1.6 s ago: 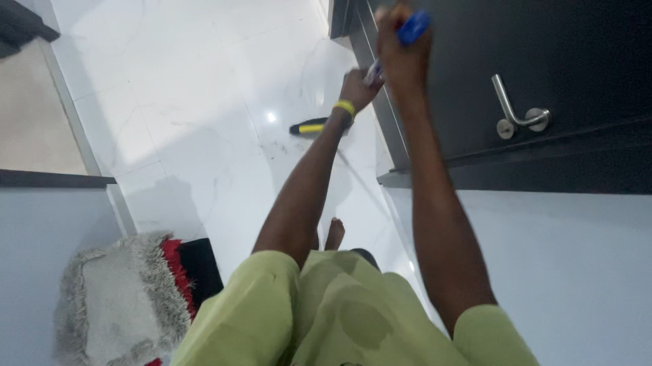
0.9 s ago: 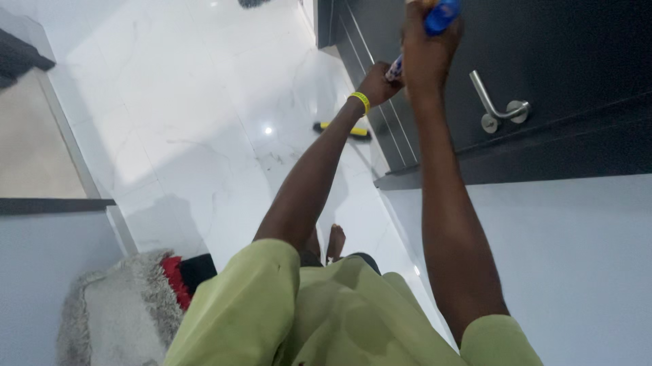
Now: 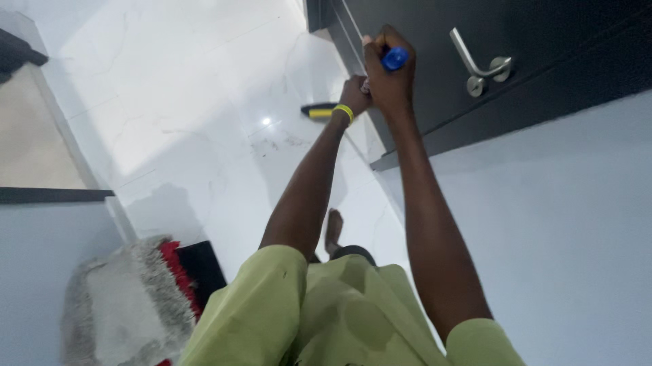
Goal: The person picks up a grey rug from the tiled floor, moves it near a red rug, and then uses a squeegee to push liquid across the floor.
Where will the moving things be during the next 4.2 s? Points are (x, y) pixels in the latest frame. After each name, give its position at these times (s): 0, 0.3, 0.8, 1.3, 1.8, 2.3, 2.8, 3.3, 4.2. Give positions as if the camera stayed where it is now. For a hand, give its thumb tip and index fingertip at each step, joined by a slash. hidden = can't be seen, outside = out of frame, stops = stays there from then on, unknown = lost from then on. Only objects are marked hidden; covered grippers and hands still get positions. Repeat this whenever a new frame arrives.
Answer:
broom with yellow and black head and blue-tipped handle: (322, 112) (319, 125) (336, 162) (335, 170) (285, 126) (253, 121) (221, 138) (233, 171) (188, 198)
left hand: (381, 94)/(373, 88) (394, 76)/(391, 74) (387, 112)/(378, 104) (374, 121)/(369, 116) (337, 98)/(333, 99) (308, 83)/(305, 86) (280, 79)/(276, 80) (261, 85)/(260, 96) (224, 135)/(227, 142)
right hand: (365, 40)/(374, 58) (400, 9)/(404, 25) (382, 54)/(389, 59) (361, 72)/(368, 76) (302, 78)/(311, 91) (259, 57)/(275, 73) (214, 49)/(226, 60) (176, 46)/(195, 54) (137, 151)/(162, 157)

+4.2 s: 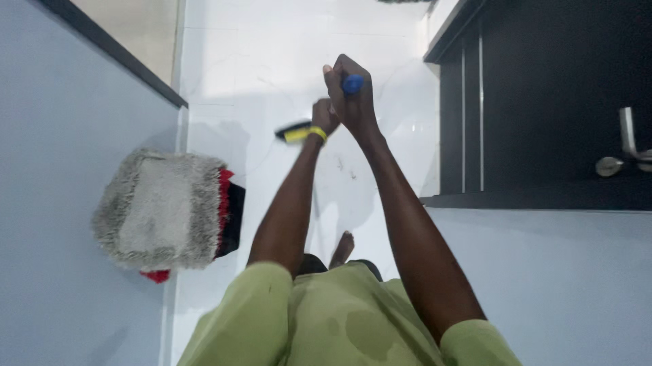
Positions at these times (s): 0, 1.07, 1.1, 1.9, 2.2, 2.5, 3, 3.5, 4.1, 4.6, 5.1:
broom with yellow and black head and blue-tipped handle: (298, 133) (239, 141) (238, 146) (245, 229) (239, 178) (264, 208) (301, 194) (334, 183) (365, 197) (386, 202) (429, 183)
left hand: (343, 99)/(338, 107) (287, 104)/(287, 112) (283, 106)/(285, 115) (287, 134)/(284, 140) (300, 121)/(297, 129) (329, 125)/(323, 126) (368, 127)/(362, 133) (391, 139)/(383, 142) (430, 158)/(420, 159) (453, 181)/(446, 174) (487, 179)/(487, 169)
right hand: (325, 65)/(337, 82) (247, 91)/(257, 103) (241, 98)/(258, 113) (234, 113)/(250, 127) (256, 113)/(271, 125) (288, 97)/(295, 112) (348, 97)/(359, 113) (389, 103)/(393, 117) (447, 126)/(449, 141) (477, 165)/(479, 184) (530, 177)/(522, 195)

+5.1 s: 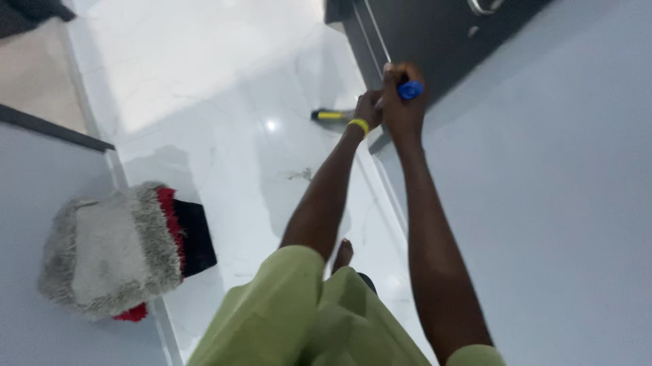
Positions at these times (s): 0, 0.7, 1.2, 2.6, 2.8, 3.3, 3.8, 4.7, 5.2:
broom with yellow and black head and blue-tipped handle: (332, 116) (347, 154) (308, 142) (265, 234) (208, 221) (173, 258) (185, 263) (192, 304) (213, 268)
left hand: (392, 96)/(389, 88) (399, 130)/(387, 119) (357, 111)/(351, 115) (279, 148)/(270, 151) (256, 140)/(250, 143) (223, 162)/(219, 163) (194, 178)/(192, 177) (221, 214)/(220, 214) (266, 193)/(264, 193)
right hand: (388, 62)/(392, 83) (401, 80)/(409, 98) (349, 83)/(357, 100) (222, 132)/(225, 137) (197, 139)/(209, 149) (127, 178)/(144, 192) (69, 215)/(94, 222) (130, 255)/(156, 258) (196, 229)/(218, 238)

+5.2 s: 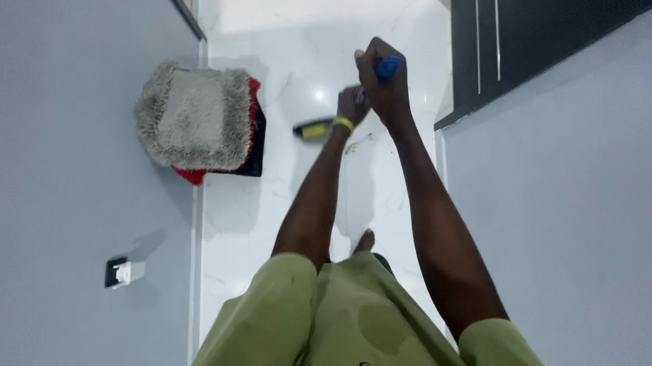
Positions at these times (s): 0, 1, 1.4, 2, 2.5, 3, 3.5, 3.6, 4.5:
broom with yellow and black head and blue-tipped handle: (316, 129) (397, 104) (412, 139) (434, 133) (460, 164) (450, 172) (425, 161) (436, 188) (379, 138)
left hand: (374, 91)/(369, 93) (458, 75)/(455, 72) (490, 93)/(480, 93) (516, 116)/(510, 105) (535, 147)/(521, 144) (511, 148)/(503, 145) (484, 133)/(474, 132) (484, 134)/(471, 136) (430, 105)/(425, 103)
right hand: (359, 52)/(370, 70) (504, 22)/(504, 28) (572, 21)/(569, 30) (607, 48)/(604, 64) (618, 78)/(623, 97) (581, 99)/(582, 117) (534, 86)/(539, 104) (534, 81)/(537, 95) (451, 82)/(465, 68)

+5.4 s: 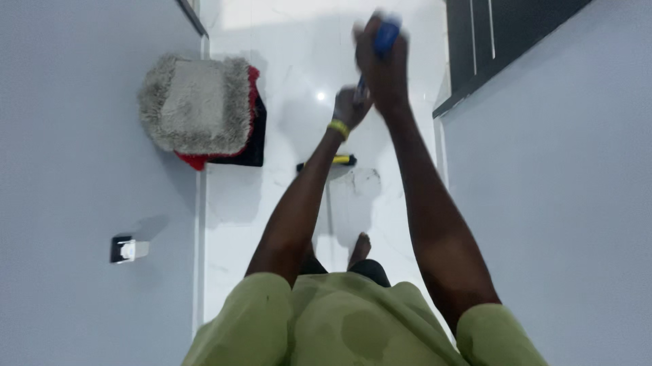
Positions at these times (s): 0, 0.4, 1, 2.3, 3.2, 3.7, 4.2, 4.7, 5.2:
broom with yellow and black head and blue-tipped handle: (339, 160) (281, 140) (262, 115) (265, 181) (319, 156) (343, 162) (381, 205) (410, 213) (437, 218)
left hand: (370, 99)/(366, 103) (340, 100)/(336, 107) (290, 78)/(306, 89) (332, 134)/(327, 134) (394, 132)/(388, 129) (426, 130)/(423, 122) (467, 148)/(459, 147) (491, 166)/(482, 165) (509, 193)/(499, 190)
right hand: (360, 43)/(364, 43) (311, 58)/(323, 77) (265, 77)/(281, 91) (283, 102)/(294, 118) (383, 102)/(390, 122) (439, 92)/(440, 104) (517, 107)/(507, 121) (538, 127)/(534, 139) (563, 159)/(565, 177)

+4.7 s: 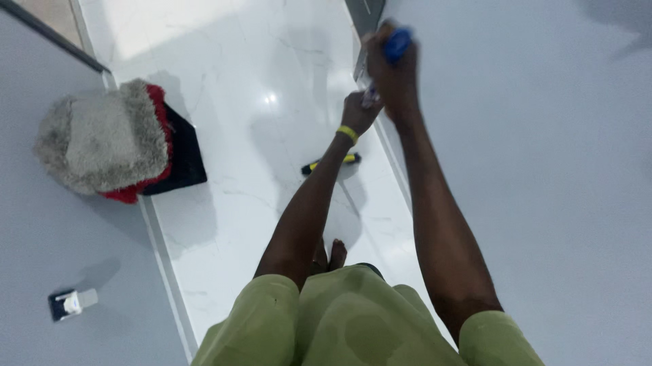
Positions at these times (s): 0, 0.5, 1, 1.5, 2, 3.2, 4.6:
broom with yellow and black head and blue-tipped handle: (317, 166) (347, 163) (353, 147) (319, 140) (267, 170) (169, 217) (90, 268)
left hand: (383, 98)/(377, 100) (414, 118)/(406, 120) (403, 109)/(398, 111) (362, 101)/(357, 101) (329, 104)/(323, 107) (228, 132)/(228, 133) (154, 184)/(149, 189)
right hand: (373, 38)/(373, 50) (409, 61)/(415, 77) (416, 67)/(428, 85) (355, 61)/(364, 77) (303, 63)/(311, 76) (130, 118)/(145, 118) outside/(9, 232)

